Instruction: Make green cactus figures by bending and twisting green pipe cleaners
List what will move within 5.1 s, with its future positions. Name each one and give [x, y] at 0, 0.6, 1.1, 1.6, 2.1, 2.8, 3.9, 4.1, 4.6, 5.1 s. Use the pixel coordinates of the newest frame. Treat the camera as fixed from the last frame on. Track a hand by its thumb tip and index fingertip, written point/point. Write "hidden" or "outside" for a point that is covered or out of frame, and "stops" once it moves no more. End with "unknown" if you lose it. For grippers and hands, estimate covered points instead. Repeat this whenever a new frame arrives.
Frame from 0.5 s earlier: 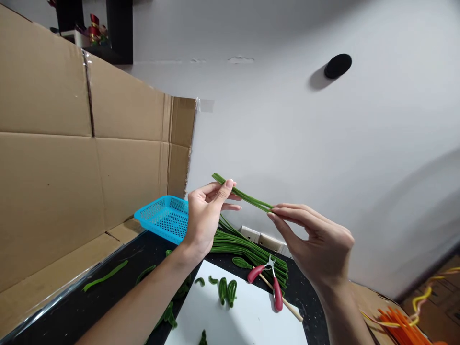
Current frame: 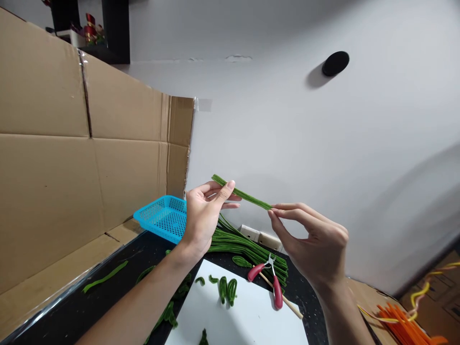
folded green pipe cleaner: [241, 194] [244, 195] [244, 195] [236, 197] [237, 198] [232, 198] [234, 206] stops
left hand: [238, 181]/[233, 192] [239, 182]/[234, 193] [236, 180]/[232, 189] [256, 194]/[256, 203] [266, 204]/[269, 212] [263, 202]/[262, 205] [267, 207]/[264, 212] [269, 209]/[265, 211] [269, 210]/[268, 215] [269, 211]/[267, 216]
right hand: [272, 213]/[271, 219] [278, 212]/[275, 219] [277, 212]/[276, 209] [274, 212]/[272, 217] [277, 211]/[273, 211] [268, 211]/[266, 208] [270, 213]/[272, 212] [269, 213]/[273, 213] [272, 212]/[275, 216] [275, 213]/[277, 212]

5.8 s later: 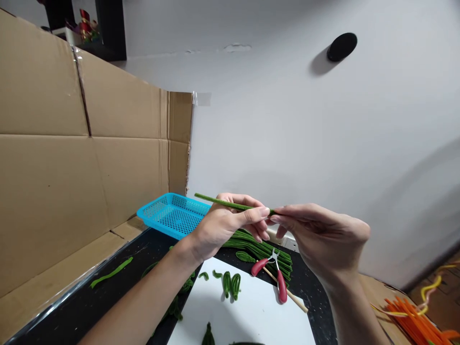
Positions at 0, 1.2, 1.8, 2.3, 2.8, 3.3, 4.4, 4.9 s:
folded green pipe cleaner: [236, 206] [234, 204] [232, 205] [230, 203] [230, 204] [230, 202] [233, 187] [233, 187]
left hand: [275, 212]/[271, 218] [270, 205]/[265, 212] [272, 207]/[268, 214] [272, 210]/[266, 215] [269, 210]/[264, 215] [268, 206]/[264, 211] [279, 207]/[254, 221] [282, 209]/[254, 227]
right hand: [272, 211]/[278, 214] [277, 209]/[274, 207] [282, 207]/[274, 214] [280, 209]/[273, 216] [280, 208]/[270, 221] [276, 207]/[269, 217] [261, 215]/[263, 234] [263, 217]/[265, 238]

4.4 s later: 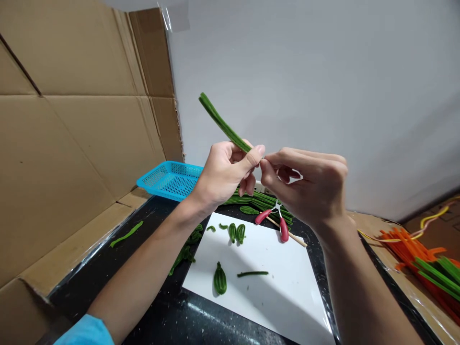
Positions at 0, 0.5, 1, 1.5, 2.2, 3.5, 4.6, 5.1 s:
folded green pipe cleaner: [229, 130] [229, 131] [235, 137] [269, 163] [270, 164] [309, 121] [340, 109] [347, 112]
left hand: [289, 145]/[257, 169] [294, 145]/[257, 175] [258, 133]/[263, 157] [281, 165]/[277, 162] [287, 167]/[282, 182] [290, 166]/[273, 181] [285, 148]/[271, 169] [277, 156]/[271, 167]
right hand: [266, 162]/[268, 183] [268, 164]/[270, 186] [268, 168]/[273, 185] [273, 160]/[281, 178] [264, 161]/[269, 170] [274, 152]/[287, 176] [277, 145]/[283, 170] [288, 138]/[284, 171]

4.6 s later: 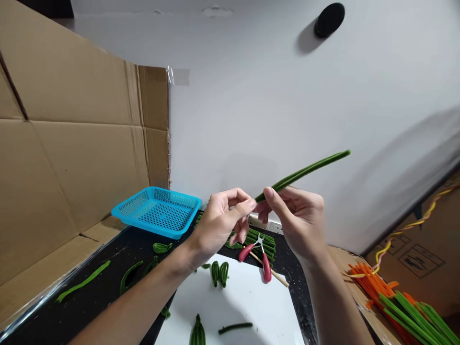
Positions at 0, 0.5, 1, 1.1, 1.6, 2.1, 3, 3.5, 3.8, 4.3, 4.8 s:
folded green pipe cleaner: [300, 173] [304, 177] [304, 177] [300, 179] [296, 174] [292, 181] [268, 185] [290, 182] [292, 186] [269, 201] [273, 196]
left hand: [263, 197]/[252, 212] [257, 202]/[252, 211] [256, 209]/[247, 218] [254, 210]/[245, 218] [262, 197]/[252, 210] [253, 186]/[245, 202] [254, 186]/[245, 185] [258, 190]/[254, 202] [262, 196]/[252, 198] [245, 182]/[243, 192] [254, 191]/[247, 198]
right hand: [257, 193]/[263, 214] [265, 189]/[264, 215] [258, 192]/[261, 218] [255, 193]/[259, 218] [252, 195]/[258, 214] [270, 184]/[263, 188] [257, 189]/[254, 189] [261, 189]/[260, 183] [268, 185]/[266, 185] [248, 199]/[246, 199] [259, 197]/[260, 190]

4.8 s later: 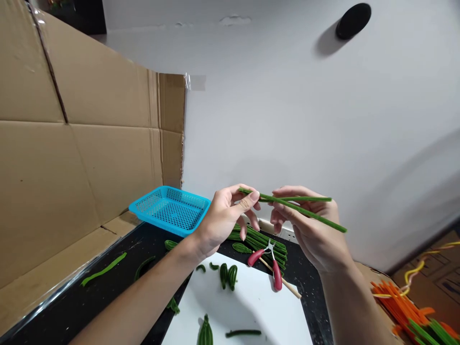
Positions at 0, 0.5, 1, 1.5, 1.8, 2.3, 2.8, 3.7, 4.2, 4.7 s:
folded green pipe cleaner: [287, 201] [272, 192] [269, 188] [274, 197] [270, 194] [268, 194] [267, 194] [260, 195] [259, 196] [258, 191]
left hand: [269, 195]/[260, 202] [258, 188]/[252, 199] [258, 193]/[251, 199] [252, 200]/[256, 204] [255, 202]/[259, 208] [258, 197]/[255, 204] [262, 194]/[252, 203] [254, 195]/[250, 202] [256, 200]/[248, 204] [253, 196]/[246, 201]
right hand: [272, 202]/[274, 195] [261, 193]/[266, 187] [264, 189]/[268, 185] [268, 188]/[266, 191] [270, 188]/[273, 188] [267, 190]/[270, 193] [260, 193]/[261, 198] [256, 195]/[253, 202] [256, 198]/[251, 203] [261, 199]/[254, 195]

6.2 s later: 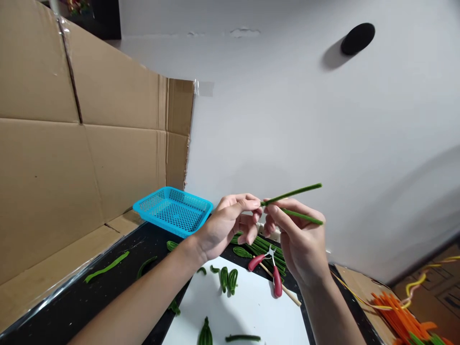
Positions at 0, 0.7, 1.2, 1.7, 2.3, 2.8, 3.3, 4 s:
folded green pipe cleaner: [277, 203] [278, 205] [278, 203] [284, 214] [280, 207] [275, 207] [285, 211] [275, 207]
left hand: [263, 202]/[259, 215] [270, 206]/[268, 219] [261, 210]/[263, 213] [277, 214]/[267, 231] [260, 215]/[269, 211] [262, 211]/[262, 212] [272, 213]/[266, 224] [257, 209]/[259, 216]
right hand: [268, 205]/[269, 209] [270, 206]/[274, 210] [267, 205]/[272, 212] [278, 218]/[279, 220] [271, 208]/[279, 219] [268, 205]/[272, 218] [275, 214]/[282, 221] [267, 203]/[276, 221]

